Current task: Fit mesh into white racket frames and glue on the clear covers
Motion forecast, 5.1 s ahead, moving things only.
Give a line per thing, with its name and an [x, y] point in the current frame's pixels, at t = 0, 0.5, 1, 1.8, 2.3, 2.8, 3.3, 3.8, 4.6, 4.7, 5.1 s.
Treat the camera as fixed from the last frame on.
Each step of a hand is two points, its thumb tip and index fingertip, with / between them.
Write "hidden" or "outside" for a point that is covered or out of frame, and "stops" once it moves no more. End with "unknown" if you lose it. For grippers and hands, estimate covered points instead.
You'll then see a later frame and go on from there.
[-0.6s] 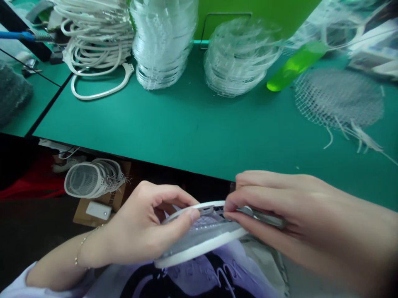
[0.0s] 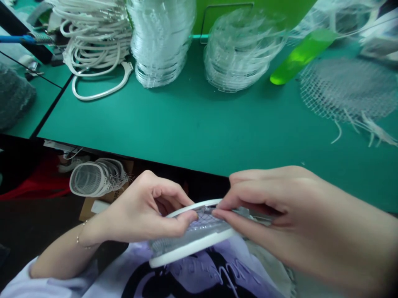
assembled white racket head with mesh: [196, 233] [196, 227] [195, 229] [187, 223] [190, 226] [198, 159] [196, 137] [199, 137] [196, 146] [196, 143] [193, 145]
translucent green cylinder: [302, 57] [302, 57] [302, 57] [302, 57] [302, 57] [302, 57] [302, 57] [346, 1] [215, 81] [215, 92] [229, 92]
left hand: [195, 218]/[199, 221] [194, 211]/[200, 218] [197, 215]/[202, 219] [191, 189]/[196, 201] [187, 206]/[200, 195] [180, 116]/[180, 126] [200, 129]/[197, 106] [203, 128]/[187, 102] [199, 137]/[186, 110] [198, 137]/[187, 110] [213, 131]/[216, 102]
right hand: [214, 204]/[226, 227] [211, 203]/[210, 220] [207, 206]/[206, 225] [211, 206]/[198, 210] [204, 200]/[201, 204] [229, 117]/[230, 136] [279, 61]/[286, 79] outside [201, 78]/[206, 73] [211, 80]/[217, 75] [228, 82]/[235, 76]

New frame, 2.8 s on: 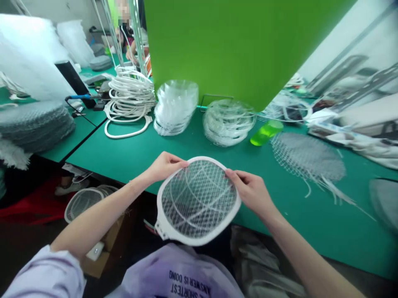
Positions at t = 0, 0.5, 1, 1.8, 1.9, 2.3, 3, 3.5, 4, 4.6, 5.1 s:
assembled white racket head with mesh: [199, 199] [198, 179] [200, 180] [198, 187] [197, 185] [195, 185] [194, 184] [194, 185] [195, 186] [196, 186] [189, 226]
translucent green cylinder: [266, 132] [266, 132] [281, 118] [211, 144] [211, 150] [221, 152] [241, 185] [213, 211] [273, 169] [272, 139] [272, 139]
left hand: [188, 164]/[186, 170] [201, 173]/[199, 156] [203, 174]/[192, 152] [200, 180]/[191, 157] [199, 180]/[192, 157] [211, 176]/[213, 155] [221, 178]/[225, 165] [220, 178]/[224, 165] [221, 178]/[225, 165] [184, 165]/[181, 160] [154, 229]/[155, 221]
right hand: [222, 170]/[224, 184] [252, 139]/[260, 148] [267, 113]/[279, 107] [203, 140]/[206, 136] [209, 142]/[213, 138] [221, 145]/[225, 141] [242, 179]/[246, 177] [217, 200]/[217, 194] [274, 156]/[281, 155] [257, 159]/[260, 163] [227, 227]/[222, 221]

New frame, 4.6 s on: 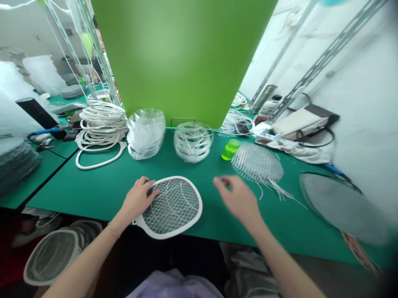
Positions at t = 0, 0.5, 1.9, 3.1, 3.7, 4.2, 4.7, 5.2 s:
assembled white racket head with mesh: [171, 207] [159, 255] [50, 258] hidden hidden hidden hidden hidden
translucent green cylinder: [231, 150] [231, 150] [231, 150] [231, 150] [222, 139] stops
white racket frame: hidden hidden hidden [93, 176] [125, 187] [146, 194] [144, 200] [145, 198]
left hand: [158, 188]/[156, 182] [126, 267]/[127, 256] [37, 259]/[24, 264] [91, 205]/[100, 197] unknown
right hand: [215, 175]/[220, 177] [190, 247]/[186, 242] [106, 177]/[107, 166] [230, 167]/[244, 159] [215, 137]/[226, 131] [241, 170]/[258, 160] [238, 169]/[248, 159] [274, 148]/[272, 148]

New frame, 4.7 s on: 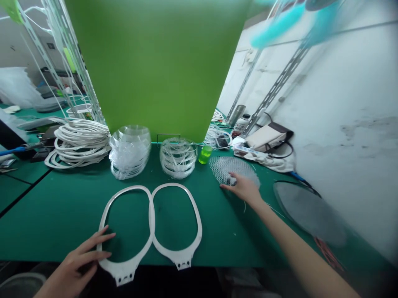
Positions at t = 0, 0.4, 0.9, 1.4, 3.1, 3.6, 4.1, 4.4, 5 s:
oval wire mesh with lead: hidden [236, 174] [193, 229] [139, 240] [133, 239] [133, 240] [133, 240] [135, 243] [117, 233]
oval wire mesh with lead: hidden hidden hidden hidden hidden [235, 175] [236, 174] [239, 167] [190, 213]
left hand: [99, 264]/[101, 258] [114, 262]/[124, 247] [187, 228]/[179, 216] [121, 236]/[120, 223] [108, 246]/[113, 231] [111, 248]/[117, 232] [109, 250]/[112, 232] [109, 250]/[111, 232] [93, 247]/[91, 230]
right hand: [222, 184]/[229, 173] [249, 166]/[247, 165] [213, 197]/[216, 191] unknown

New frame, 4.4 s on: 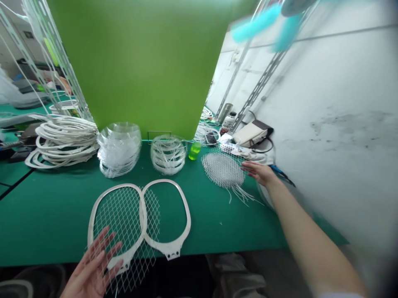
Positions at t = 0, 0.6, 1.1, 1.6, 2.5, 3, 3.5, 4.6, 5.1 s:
white racket frame: [118, 223] [118, 223] [118, 223] [114, 224] [111, 225] [116, 224] [116, 223] [101, 223] [101, 223]
oval wire mesh with lead: [126, 237] [108, 228] [113, 228] [114, 221] [113, 223] [112, 223] [113, 221] [101, 221] [101, 221]
oval wire mesh with lead: [226, 161] [180, 206] [173, 211] [173, 211] [173, 211] [173, 211] [173, 211] [174, 214] [165, 214]
left hand: [99, 246]/[101, 229] [82, 243]/[80, 228] [81, 243]/[73, 230] [101, 262]/[76, 233] [105, 261]/[81, 232] [105, 263]/[105, 240] [101, 263]/[101, 237] [149, 267]/[155, 254] [154, 253]/[137, 222]
right hand: [240, 164]/[243, 164] [200, 203]/[205, 204] [138, 215]/[143, 220] [131, 211]/[138, 215] [128, 209]/[135, 211] [134, 205]/[140, 210] [132, 189]/[136, 191] [188, 198]/[190, 198] [178, 201]/[180, 201]

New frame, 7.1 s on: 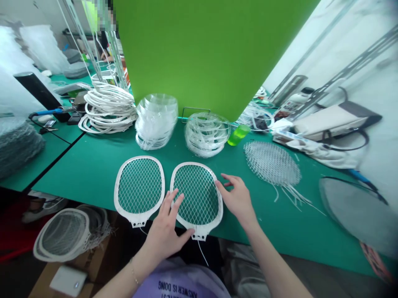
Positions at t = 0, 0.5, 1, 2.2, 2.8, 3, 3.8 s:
clear ribbed oval cover: hidden hidden hidden [116, 165] [141, 187] stops
left hand: [189, 227]/[184, 195] [189, 227]/[184, 195] [194, 230]/[186, 196] [99, 199]/[108, 191] [133, 177]/[137, 163] [139, 167]/[139, 163] [140, 173]/[141, 166]
right hand: [216, 180]/[218, 177] [215, 181]/[214, 179] [219, 170]/[229, 163] unknown

